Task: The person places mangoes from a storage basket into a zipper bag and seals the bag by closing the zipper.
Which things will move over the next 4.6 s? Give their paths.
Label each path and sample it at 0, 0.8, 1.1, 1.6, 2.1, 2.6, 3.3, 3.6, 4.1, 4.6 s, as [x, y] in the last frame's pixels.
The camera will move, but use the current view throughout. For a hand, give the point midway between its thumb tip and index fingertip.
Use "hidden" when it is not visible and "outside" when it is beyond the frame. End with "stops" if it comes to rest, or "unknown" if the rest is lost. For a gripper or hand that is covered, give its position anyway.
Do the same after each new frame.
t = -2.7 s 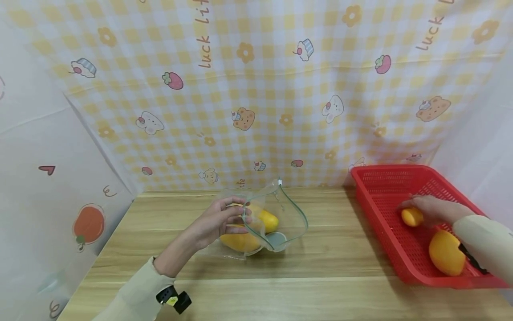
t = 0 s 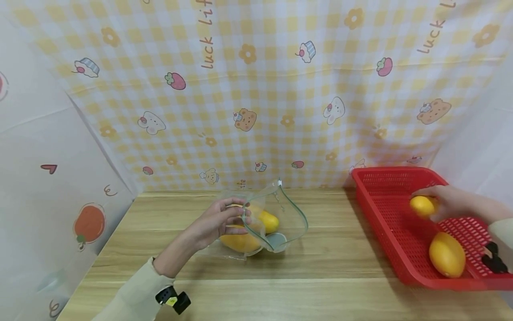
yellow mango: [424, 206] [424, 203] [424, 204] [424, 203] [422, 201] [421, 197] [412, 191] [406, 189] [396, 190] [388, 190]
right hand: [419, 212] [418, 208] [418, 207] [419, 205] [417, 202] [417, 199] [409, 189] [404, 188] [395, 188] [387, 190]

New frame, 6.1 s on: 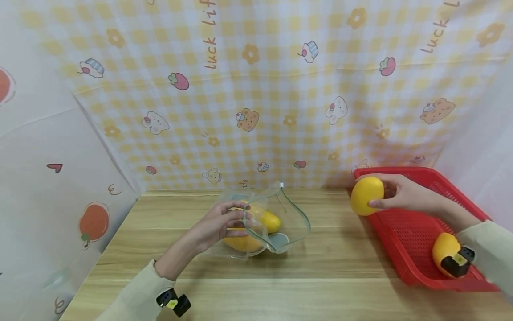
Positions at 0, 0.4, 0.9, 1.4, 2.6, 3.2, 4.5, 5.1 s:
yellow mango: [367, 196] [361, 197] [356, 198] [350, 199] [333, 199] [325, 200] [311, 195] [301, 200]
right hand: [364, 193] [359, 194] [353, 197] [347, 198] [330, 200] [321, 201] [308, 195] [297, 199]

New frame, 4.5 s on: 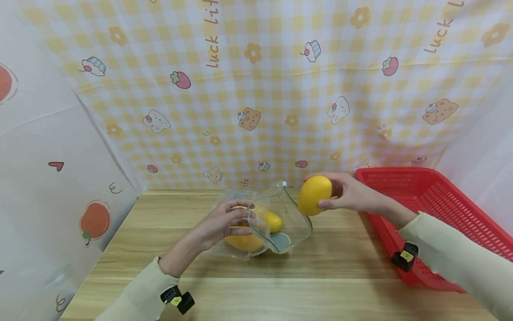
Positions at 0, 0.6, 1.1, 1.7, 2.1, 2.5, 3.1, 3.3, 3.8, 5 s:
yellow mango: [315, 195] [305, 200] [292, 207] [277, 229] stops
left hand: [248, 210] [251, 207] [251, 204] [248, 197] [246, 198] [247, 200] [252, 205] stops
right hand: [310, 195] [299, 199] [286, 206] [292, 196] [308, 193] [319, 194] [334, 198] [341, 199] [352, 199] [389, 209]

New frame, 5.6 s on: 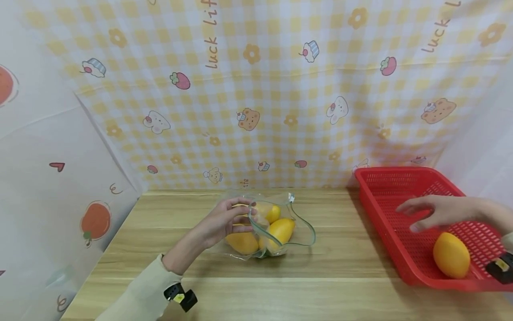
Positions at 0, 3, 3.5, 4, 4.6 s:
yellow mango: [451, 255] [449, 258] hidden hidden [436, 234]
right hand: [405, 221] [443, 262] unknown

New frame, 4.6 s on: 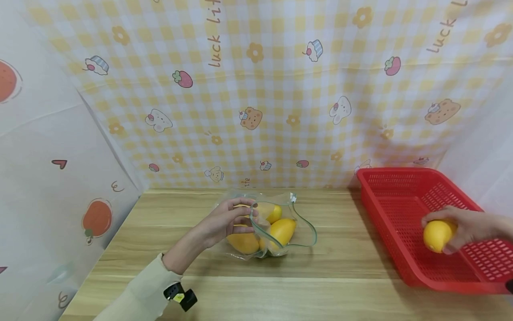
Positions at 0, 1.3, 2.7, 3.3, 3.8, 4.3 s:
yellow mango: [439, 236] [439, 230] [430, 222] [427, 220] [422, 216] [415, 214]
right hand: [431, 239] [430, 233] [421, 226] [418, 224] [414, 220] [407, 218]

